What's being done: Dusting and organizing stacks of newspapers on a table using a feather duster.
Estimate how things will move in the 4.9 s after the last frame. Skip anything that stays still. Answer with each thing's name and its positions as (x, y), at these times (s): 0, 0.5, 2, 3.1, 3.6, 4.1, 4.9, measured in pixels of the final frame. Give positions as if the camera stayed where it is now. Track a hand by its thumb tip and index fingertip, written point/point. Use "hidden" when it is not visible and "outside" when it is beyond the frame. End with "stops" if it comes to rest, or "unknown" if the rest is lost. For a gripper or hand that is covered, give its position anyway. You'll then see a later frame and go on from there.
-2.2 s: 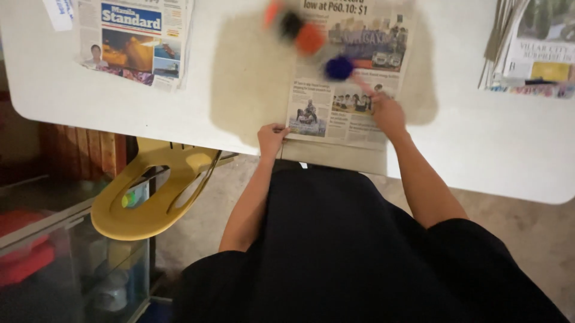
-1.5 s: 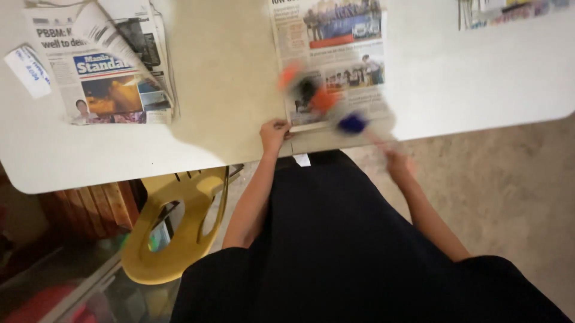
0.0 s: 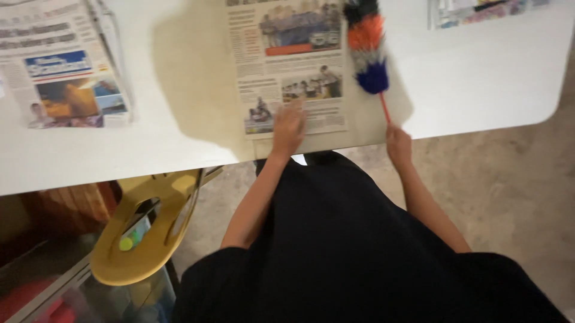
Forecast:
multicolored feather duster: (368, 52) (414, 63) (303, 64) (205, 15) outside outside (272, 72)
newspaper with group photo on front page: (287, 52) (303, 47) (245, 58) (230, 52) (231, 47) (248, 49) (255, 43)
left hand: (303, 119)/(304, 112) (354, 121)/(353, 120) (159, 151)/(165, 151) (185, 154)/(165, 140) (185, 153)/(171, 134) (185, 150)/(182, 133) (186, 148)/(165, 141)
right hand: (392, 123)/(392, 131) (421, 140)/(414, 157) (330, 133)/(332, 135) (251, 85)/(261, 91) (278, 60)/(283, 62) (292, 74)/(294, 72) (315, 137)/(319, 141)

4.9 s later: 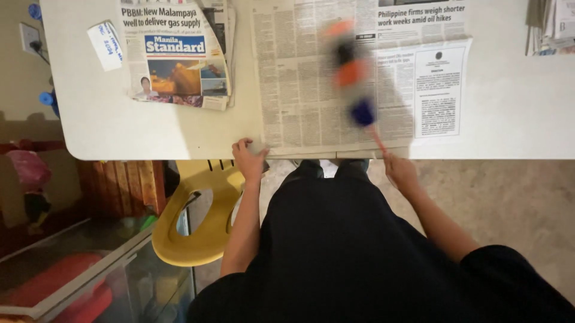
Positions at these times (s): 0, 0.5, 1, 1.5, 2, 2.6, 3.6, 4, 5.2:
multicolored feather duster: (355, 87) (383, 23) (485, 94) (494, 87) (499, 102) (517, 93) (410, 94) (349, 99) (415, 15)
newspaper with group photo on front page: (356, 59) (356, 62) (351, 62) (353, 74) (362, 78) (357, 73) (352, 66) (348, 66) (342, 62)
left hand: (268, 151)/(251, 143) (266, 153)/(252, 145) (270, 153)/(268, 140) (436, 154)/(434, 147) (450, 151)/(447, 146) (432, 126)/(428, 124) (252, 151)/(260, 151) (260, 152)/(260, 153) (258, 153)/(259, 156)
right hand: (392, 154)/(392, 158) (423, 87)/(424, 98) (468, 174)/(465, 179) (496, 164)/(488, 174) (494, 175)/(484, 189) (509, 173)/(496, 187) (419, 169)/(417, 174) (375, 170)/(378, 172) (405, 88)/(405, 102)

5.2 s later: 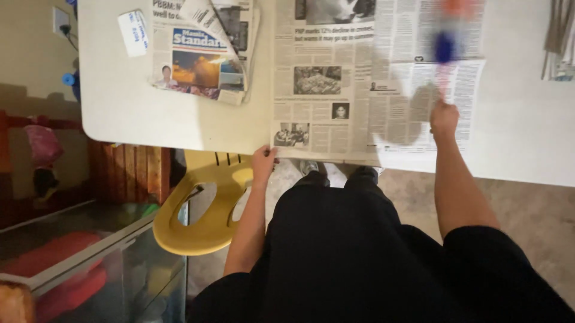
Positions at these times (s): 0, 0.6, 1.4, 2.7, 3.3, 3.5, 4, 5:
multicolored feather duster: (451, 22) (432, 126) (516, 120) (404, 102) (316, 144) (378, 88) (299, 62) (362, 132)
newspaper with group photo on front page: (372, 65) (386, 71) (392, 80) (359, 73) (356, 78) (361, 72) (347, 71) (359, 77)
left hand: (275, 149)/(276, 152) (323, 135)/(318, 139) (464, 167)/(464, 156) (280, 144)/(273, 136) (262, 144)/(263, 146) (260, 142)/(264, 147) (258, 146)/(265, 149) (273, 146)/(271, 159)
right hand: (433, 96)/(430, 111) (465, 193)/(462, 199) (521, 192)/(513, 208) (431, 166)/(430, 177) (383, 179)/(387, 182) (382, 165)/(384, 167) (354, 100)/(359, 109) (428, 181)/(429, 184)

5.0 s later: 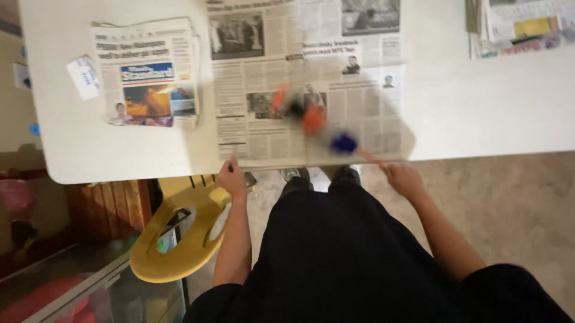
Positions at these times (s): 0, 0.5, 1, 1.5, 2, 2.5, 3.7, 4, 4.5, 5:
multicolored feather duster: (323, 128) (386, 116) (445, 92) (463, 76) (372, 102) (338, 99) (254, 82) (352, 37) (320, 147) (456, 79)
newspaper with group photo on front page: (303, 76) (318, 70) (315, 77) (314, 78) (310, 74) (313, 81) (309, 79) (309, 74) (307, 72) (314, 71)
left hand: (234, 155)/(235, 169) (374, 157)/(373, 146) (393, 152)/(392, 150) (353, 129)/(353, 125) (240, 150)/(228, 147) (234, 158)/(235, 157) (226, 164)/(232, 162) (227, 162)/(232, 164) (241, 140)/(236, 144) (391, 163)/(397, 143)
right hand: (392, 164)/(396, 167) (431, 170)/(433, 179) (465, 162)/(464, 177) (464, 155)/(460, 174) (418, 155)/(421, 167) (376, 164)/(380, 170) (315, 101)/(325, 112) (364, 109)/(367, 116) (382, 180)/(384, 183) (450, 153)/(443, 170)

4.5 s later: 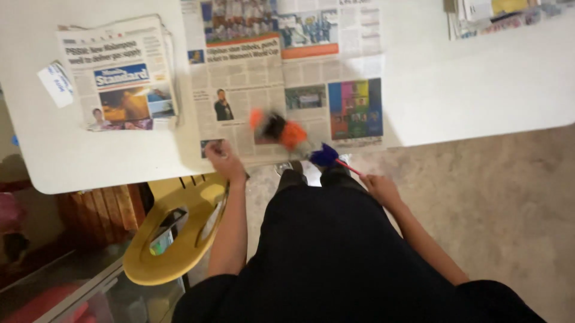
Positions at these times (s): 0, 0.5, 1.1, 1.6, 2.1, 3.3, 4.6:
multicolored feather duster: (305, 144) (436, 66) (435, 75) (436, 77) (429, 73) (444, 46) (338, 73)
newspaper with group photo on front page: (283, 68) (291, 66) (302, 59) (303, 59) (306, 57) (311, 61) (310, 52)
left hand: (221, 142)/(216, 145) (375, 156)/(380, 135) (378, 143)/(383, 135) (380, 135)/(381, 134) (381, 131)/(379, 132) (344, 107)/(339, 96) (220, 136)/(223, 139)
right hand: (369, 173)/(371, 176) (434, 142)/(428, 160) (437, 148)/(432, 167) (438, 149)/(433, 167) (435, 147)/(430, 166) (429, 124)/(424, 137) (357, 143)/(359, 150)

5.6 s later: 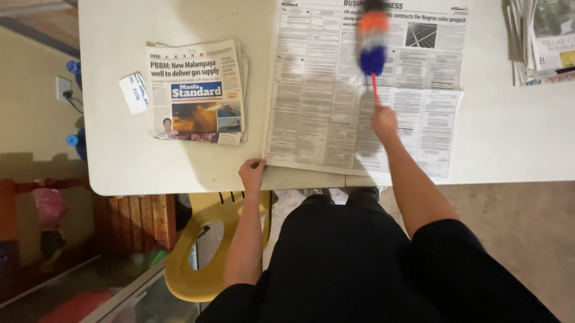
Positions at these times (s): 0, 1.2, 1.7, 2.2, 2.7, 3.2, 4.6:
multicolored feather duster: (373, 38) (496, 126) (475, 129) (493, 127) (483, 105) (496, 97) (519, 94)
newspaper with group photo on front page: (362, 88) (368, 90) (369, 94) (372, 99) (382, 104) (383, 105) (395, 95)
left hand: (263, 159)/(261, 161) (348, 161)/(348, 159) (424, 184)/(428, 175) (429, 182)/(432, 179) (443, 183)/(446, 180) (460, 184)/(462, 174) (379, 116)/(377, 120)
right hand: (370, 107)/(372, 113) (461, 189)/(454, 197) (487, 198)/(484, 206) (494, 196)/(488, 210) (464, 183)/(460, 186) (464, 171)/(471, 182) (487, 173)/(476, 183)

